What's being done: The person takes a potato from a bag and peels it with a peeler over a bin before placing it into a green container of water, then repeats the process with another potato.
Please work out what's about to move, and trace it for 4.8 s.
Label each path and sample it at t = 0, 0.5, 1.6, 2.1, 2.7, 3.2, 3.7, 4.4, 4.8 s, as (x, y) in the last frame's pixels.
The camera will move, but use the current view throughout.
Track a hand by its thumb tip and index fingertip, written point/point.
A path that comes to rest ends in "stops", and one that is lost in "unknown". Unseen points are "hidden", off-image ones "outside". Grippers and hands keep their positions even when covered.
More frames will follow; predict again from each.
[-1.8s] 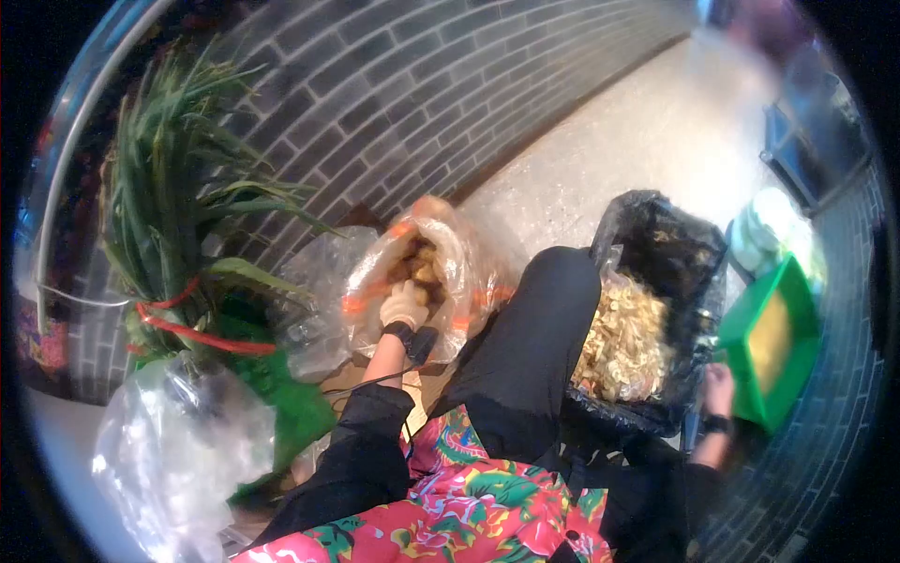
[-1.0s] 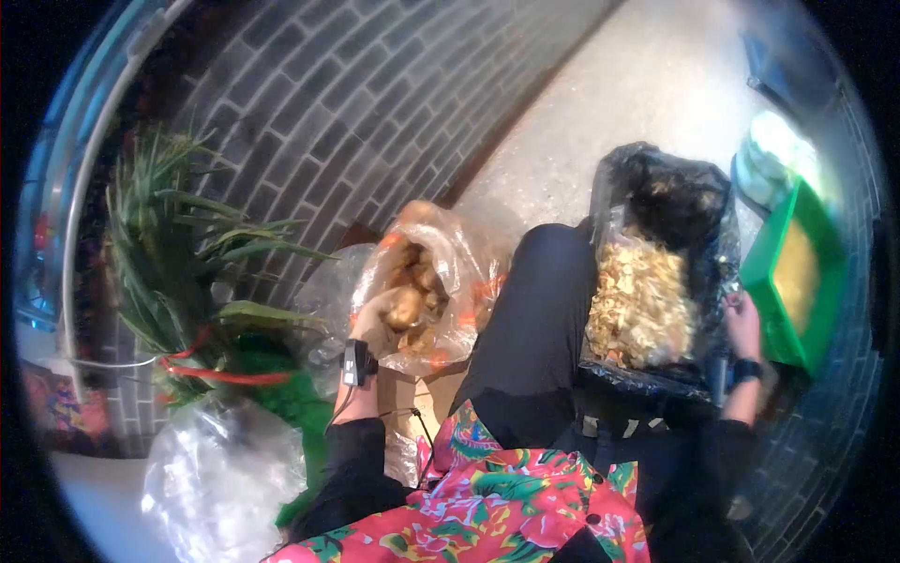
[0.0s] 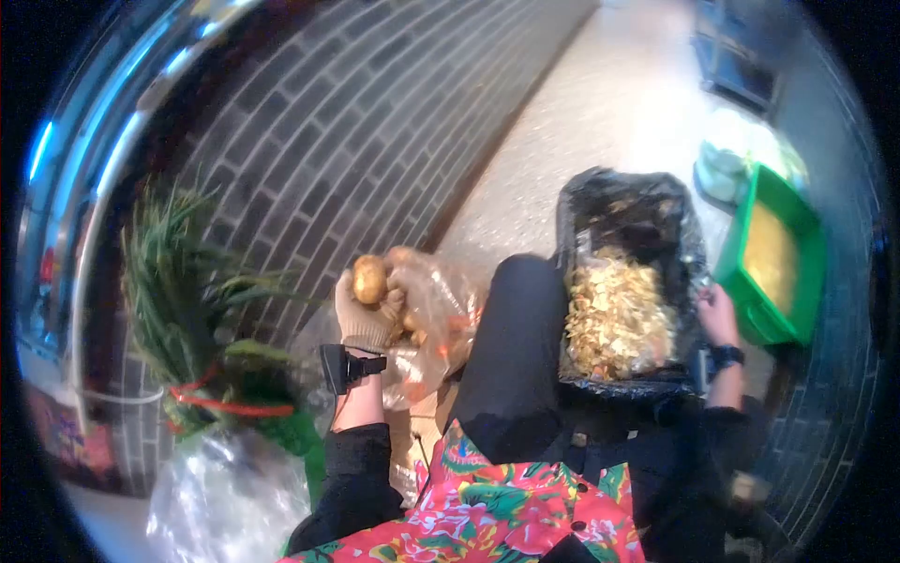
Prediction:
oval potato: (368, 279) (650, 179) (671, 197) (674, 195) (663, 198) (655, 188) (651, 180) (655, 189) (642, 189)
metal vegetable peeler: (703, 291) (696, 269) (693, 208) (697, 207) (689, 207) (671, 214) (697, 218) (685, 195) (675, 200)
left hand: (347, 272)/(380, 265) (643, 154)/(657, 164) (676, 173)/(677, 189) (675, 179)/(681, 179) (654, 168)/(666, 185) (638, 155)/(651, 172) (641, 151)/(659, 172) (642, 153)/(661, 171) (624, 156)/(643, 171)
right hand: (696, 296)/(700, 295) (699, 276)/(699, 278) (699, 215)/(695, 229) (701, 215)/(696, 229) (692, 215)/(687, 227) (672, 227)/(670, 235) (694, 221)/(698, 215) (691, 210)/(687, 207) (677, 215)/(675, 212)

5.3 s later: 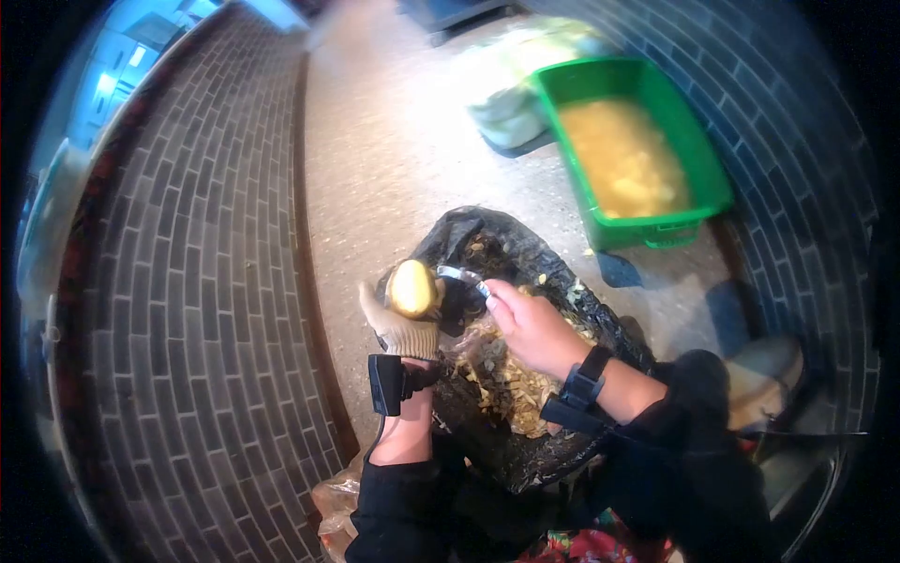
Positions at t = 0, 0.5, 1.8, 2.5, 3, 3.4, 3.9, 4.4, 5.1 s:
oval potato: (412, 289) (406, 311) (408, 300) (420, 298) (419, 303) (407, 291) (425, 293) (398, 294) (413, 296)
metal vegetable peeler: (471, 280) (440, 332) (447, 332) (469, 281) (455, 307) (451, 323) (467, 280) (438, 333) (458, 300)
left hand: (359, 288)/(406, 267) (352, 305)/(395, 283) (366, 298)/(396, 278) (375, 278)/(424, 271) (369, 294)/(409, 276) (360, 290)/(405, 276) (381, 282)/(417, 272) (356, 294)/(395, 272) (372, 288)/(407, 269)
right hand: (488, 307)/(488, 290) (459, 357)/(455, 333) (464, 354)/(465, 329) (486, 297)/(484, 290) (466, 338)/(469, 314) (469, 352)/(467, 325) (488, 309)/(479, 282) (463, 360)/(452, 329) (478, 335)/(471, 302)

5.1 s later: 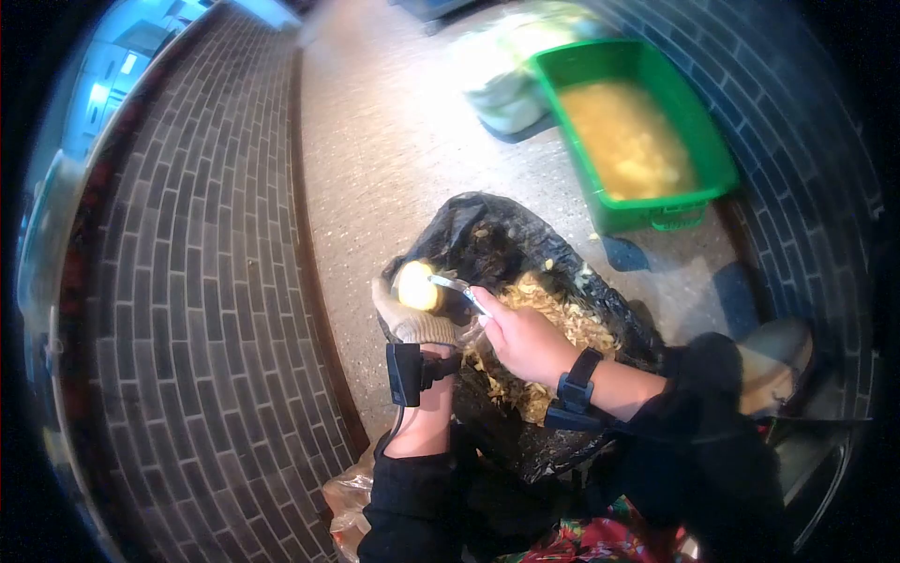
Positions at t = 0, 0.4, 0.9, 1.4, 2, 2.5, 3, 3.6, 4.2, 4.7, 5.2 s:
oval potato: (418, 286) (413, 288) (416, 280) (407, 283) (426, 288) (404, 286) (428, 284) (417, 282) (432, 290) (419, 276) (442, 291)
metal vegetable peeler: (464, 289) (458, 305) (477, 277) (450, 320) (472, 270) (450, 331) (472, 270) (472, 274) (466, 281) (469, 281) (472, 274)
left hand: (375, 279)/(410, 258) (372, 288)/(410, 266) (370, 280)/(406, 256) (357, 278)/(398, 257) (385, 259)/(428, 256) (371, 270)/(407, 265) (387, 260)/(422, 256) (390, 260)/(414, 258) (412, 261)/(431, 265) (386, 259)/(411, 258) (415, 261)/(441, 267)
right hand: (486, 324)/(478, 290) (478, 349)/(477, 307) (499, 315)/(494, 281) (478, 354)/(468, 326) (495, 298)/(486, 275) (467, 362)/(460, 327) (493, 304)/(487, 271) (491, 305)/(486, 275) (487, 318)/(482, 286) (492, 317)/(484, 284) (492, 309)/(488, 280)

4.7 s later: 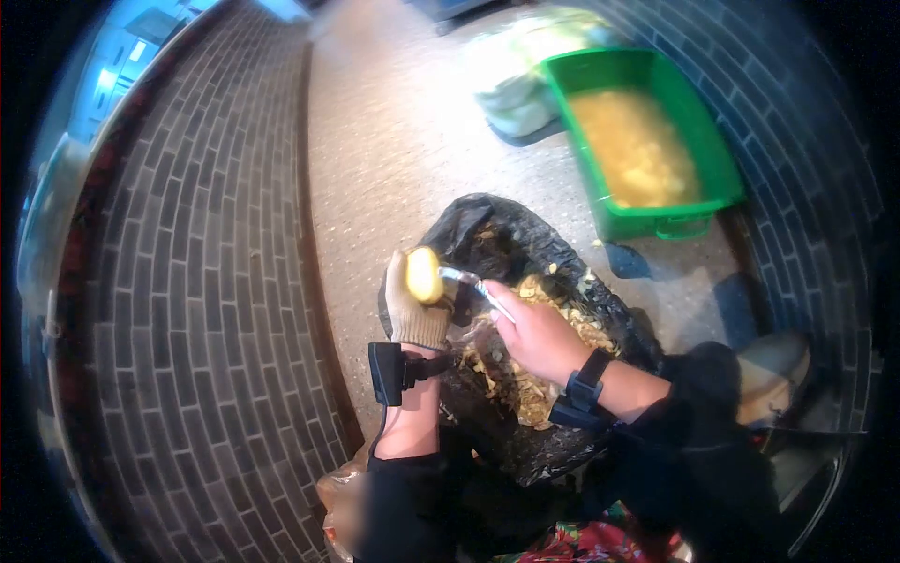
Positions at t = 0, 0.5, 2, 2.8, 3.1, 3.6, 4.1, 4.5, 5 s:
oval potato: (425, 274) (447, 290) (447, 295) (423, 280) (425, 278) (445, 293) (410, 276) (443, 286) (411, 284)
metal vegetable peeler: (475, 281) (479, 275) (484, 274) (466, 321) (485, 290) (480, 275) (455, 315) (478, 269) (464, 323)
left hand: (392, 257)/(418, 257) (421, 260)/(448, 267) (425, 259)/(453, 269) (389, 266)/(418, 261) (391, 258)/(425, 256) (426, 258)/(450, 267) (372, 261)/(406, 259) (415, 252)/(435, 255) (369, 278)/(403, 266)
right hand: (497, 318)/(490, 285) (497, 310)/(494, 282) (505, 305)/(494, 274) (481, 357)/(479, 323) (511, 323)/(499, 290) (502, 313)/(494, 276) (478, 353)/(472, 314) (503, 304)/(493, 265) (480, 368)/(475, 325)

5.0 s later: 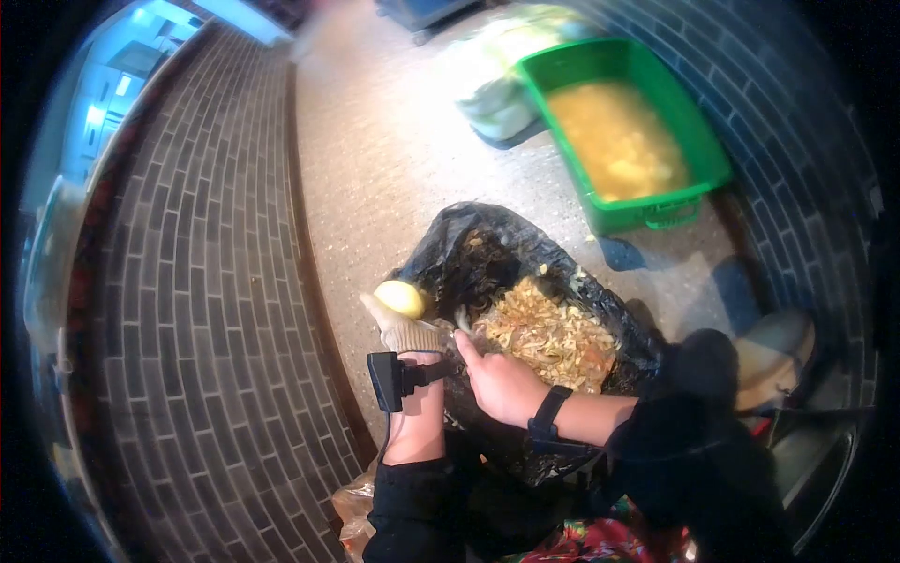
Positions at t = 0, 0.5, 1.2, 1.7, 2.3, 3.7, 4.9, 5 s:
oval potato: (401, 298) (420, 297) (393, 299) (399, 295) (433, 302) (411, 300) (413, 299) (403, 299)
metal vegetable peeler: (454, 332) (454, 284) (445, 301) (444, 328) (458, 289) (447, 307) (453, 311) (450, 341)
left hand: (360, 297)/(392, 281) (389, 268)/(415, 268) (358, 294)/(389, 277) (363, 289)/(399, 274) (400, 274)/(432, 276) (386, 277)/(410, 278) (377, 286)/(409, 278) (377, 289)/(410, 284)
right hand: (473, 375)/(465, 333) (489, 320)/(471, 277) (480, 338)/(461, 301) (481, 362)/(461, 321) (495, 331)/(474, 285) (486, 349)/(468, 302) (487, 355)/(470, 309) (480, 383)/(466, 334)

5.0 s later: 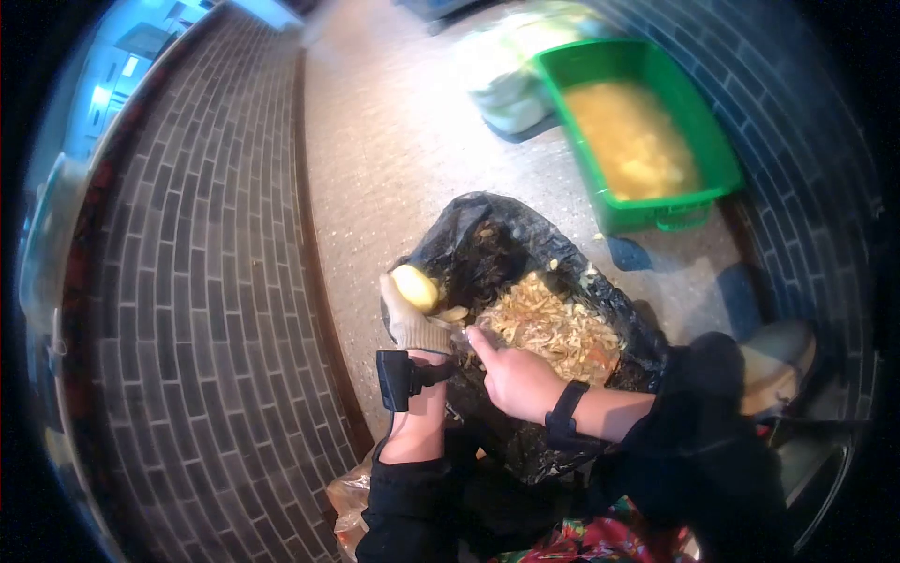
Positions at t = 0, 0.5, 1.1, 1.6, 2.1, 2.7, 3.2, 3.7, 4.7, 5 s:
oval potato: (413, 287) (430, 285) (439, 290) (415, 284) (441, 295) (436, 289) (411, 283) (414, 288) (425, 286) (424, 288)
metal vegetable peeler: (461, 332) (467, 288) (472, 274) (465, 309) (478, 277) (480, 268) (458, 316) (460, 316) (477, 278) (473, 279)
left hand: (386, 275)/(421, 272) (399, 260)/(425, 261) (415, 262)/(441, 269) (379, 262)/(412, 263) (416, 262)/(439, 266) (404, 260)/(439, 268) (376, 267)/(417, 269) (379, 268)/(410, 267) (392, 263)/(433, 270) (391, 263)/(430, 268)
right hand: (490, 377)/(477, 326) (504, 331)/(483, 286) (512, 315)/(490, 270) (509, 338)/(484, 301) (514, 313)/(492, 273) (520, 305)/(500, 267) (496, 354)/(478, 316) (497, 355)/(479, 316) (515, 313)/(497, 279) (508, 314)/(494, 282)

